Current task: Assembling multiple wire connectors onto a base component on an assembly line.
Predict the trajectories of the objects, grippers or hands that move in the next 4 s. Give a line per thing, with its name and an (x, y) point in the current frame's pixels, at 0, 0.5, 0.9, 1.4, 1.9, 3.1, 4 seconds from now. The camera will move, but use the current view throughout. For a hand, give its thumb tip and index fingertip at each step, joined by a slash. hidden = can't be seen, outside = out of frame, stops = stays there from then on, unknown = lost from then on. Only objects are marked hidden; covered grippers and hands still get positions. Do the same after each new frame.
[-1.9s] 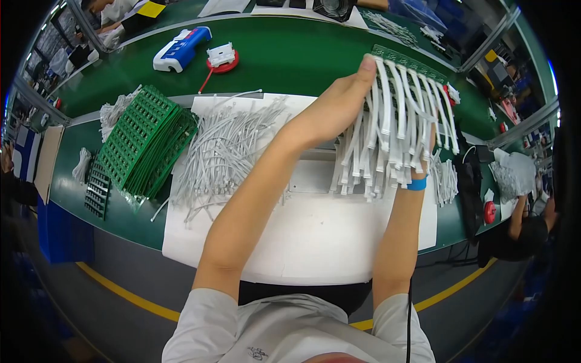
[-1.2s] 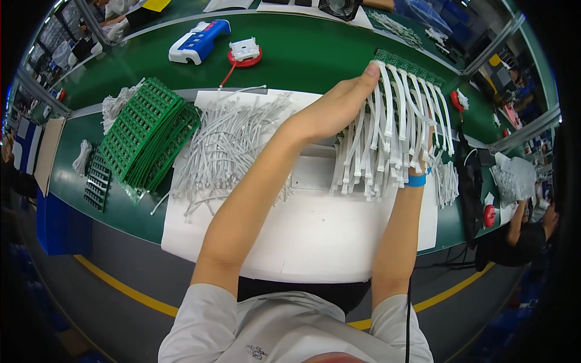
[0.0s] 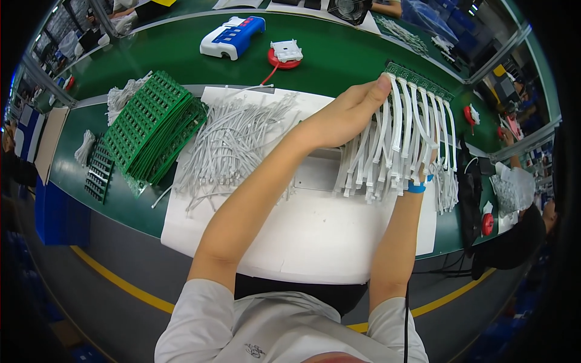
green circuit board panel with white ribbon cables: (404, 127) (403, 126) (399, 120) (388, 117) (374, 114) (335, 69) (364, 102)
left hand: (388, 79)/(395, 97) (386, 82)/(385, 105) (392, 97)/(378, 89) (384, 146)/(375, 108) (380, 132)/(371, 104) (305, 37)/(331, 48) (341, 57)/(354, 74)
right hand: (435, 123)/(418, 102) (427, 120)/(413, 109) (412, 115)/(410, 100) (409, 109)/(403, 92) (409, 94)/(385, 87) (353, 179)/(362, 154) (383, 160)/(388, 142)

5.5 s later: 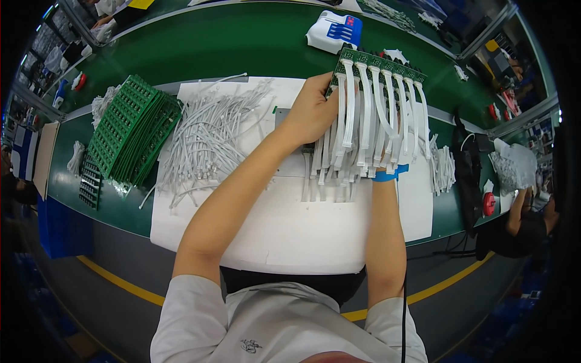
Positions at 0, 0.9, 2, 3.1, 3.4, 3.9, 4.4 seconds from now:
green circuit board panel with white ribbon cables: (377, 113) (375, 110) (379, 112) (368, 102) (365, 97) (351, 96) (289, 26)
left hand: (349, 86)/(357, 87) (350, 93)/(358, 89) (349, 94)/(355, 92) (353, 88)/(356, 84) (352, 80)/(355, 80) (339, 73)/(343, 80) (253, 23)/(277, 25)
right hand: (381, 118)/(382, 97) (394, 120)/(376, 107) (394, 114)/(383, 100) (376, 111)/(378, 99) (370, 112)/(386, 90) (386, 91)/(363, 90) (356, 125)/(353, 118)

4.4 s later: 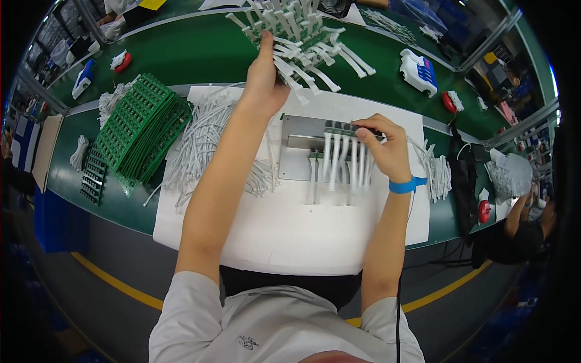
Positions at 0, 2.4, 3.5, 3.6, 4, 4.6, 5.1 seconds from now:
green circuit board panel with white ribbon cables: (300, 38) (375, 122) (375, 126) (374, 125) (368, 122) (364, 117) (357, 114)
circuit board strip with white cables: (348, 154) (331, 191) stops
left hand: (266, 33)/(288, 36) (361, 106)/(365, 94) (357, 111)/(361, 95) (353, 112)/(358, 94) (349, 109)/(353, 91) (350, 101)/(352, 89) (346, 97)/(348, 94)
right hand: (358, 134)/(356, 127) (394, 125)/(401, 109) (403, 129)/(397, 112) (401, 126)/(395, 109) (388, 125)/(394, 104) (381, 124)/(389, 107) (374, 115)/(379, 99)

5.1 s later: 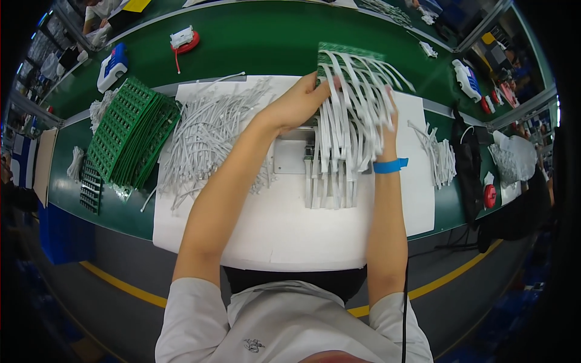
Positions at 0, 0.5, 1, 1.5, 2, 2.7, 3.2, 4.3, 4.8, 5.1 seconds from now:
green circuit board panel with white ribbon cables: (354, 100) (350, 96) (349, 78) (276, 22) (297, 30) (299, 36) (300, 34) (362, 89) (371, 115) (369, 116)
circuit board strip with white cables: hidden hidden hidden (335, 171) (333, 174) (344, 172) (371, 139) (323, 182) stops
left hand: (340, 83)/(342, 80) (339, 73)/(342, 80) (330, 55)/(336, 63) (241, 19)/(260, 18) (259, 24)/(277, 23) (266, 24)/(281, 27) (264, 22)/(281, 26) (338, 65)/(336, 67) (359, 102)/(360, 92) (356, 105)/(359, 95)
right hand: (372, 101)/(376, 83) (387, 107)/(377, 104) (372, 113)/(377, 104) (358, 146)/(368, 133) (347, 158)/(349, 142) (353, 154)/(356, 140) (380, 127)/(384, 116) (394, 109)/(390, 98) (382, 124)/(393, 102) (389, 108)/(401, 84)

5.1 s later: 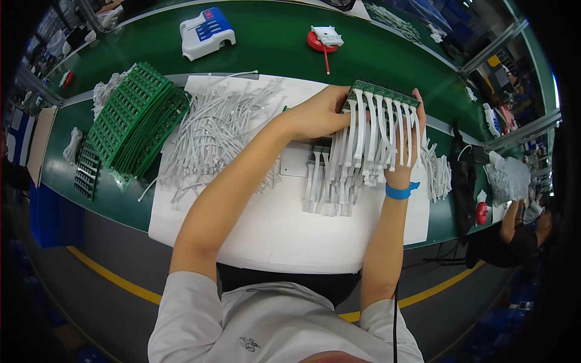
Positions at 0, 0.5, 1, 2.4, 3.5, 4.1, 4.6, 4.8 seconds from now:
green circuit board panel with white ribbon cables: (378, 127) (371, 117) (360, 107) (378, 110) (371, 134) (368, 123) (358, 111) (343, 89)
left hand: (367, 116)/(370, 106) (362, 104)/(362, 103) (353, 93)/(355, 96) (368, 100)/(367, 95) (361, 125)/(368, 108) (372, 97)/(368, 96) (350, 77)/(346, 89) (322, 62)/(329, 71)
right hand: (397, 121)/(411, 99) (385, 114)/(384, 99) (399, 102)/(379, 95) (419, 116)/(407, 102) (398, 121)/(395, 111) (383, 122)/(388, 106) (396, 108)/(375, 101) (369, 132)/(366, 121)

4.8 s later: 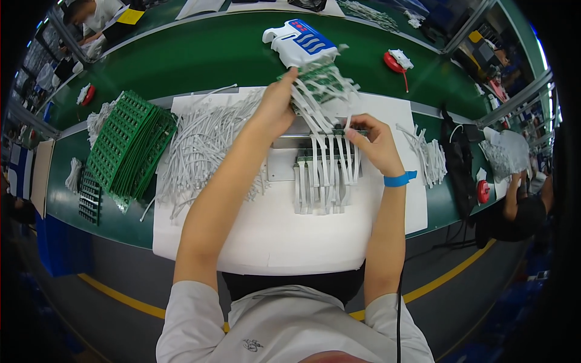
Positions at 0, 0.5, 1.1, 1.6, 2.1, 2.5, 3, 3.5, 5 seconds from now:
green circuit board panel with white ribbon cables: (320, 89) (324, 95) (337, 121) (349, 131) (343, 134) (341, 135) (342, 128) (340, 126) (333, 104)
circuit board strip with white cables: (333, 156) (397, 152) (401, 161) stops
left hand: (294, 67)/(304, 74) (305, 61)/(308, 69) (334, 86)/(326, 97) (345, 99)/(336, 107) (345, 111)/(333, 109) (347, 114)/(332, 107) (340, 95)/(330, 104) (337, 90)/(331, 103) (316, 69)/(310, 78)
right hand: (350, 127)/(347, 117) (405, 129)/(399, 126) (373, 111)/(366, 94) (381, 111)/(372, 98) (374, 110)/(367, 98) (372, 110)/(368, 98) (370, 98)/(359, 94) (367, 92)/(356, 88) (359, 116)/(355, 106)

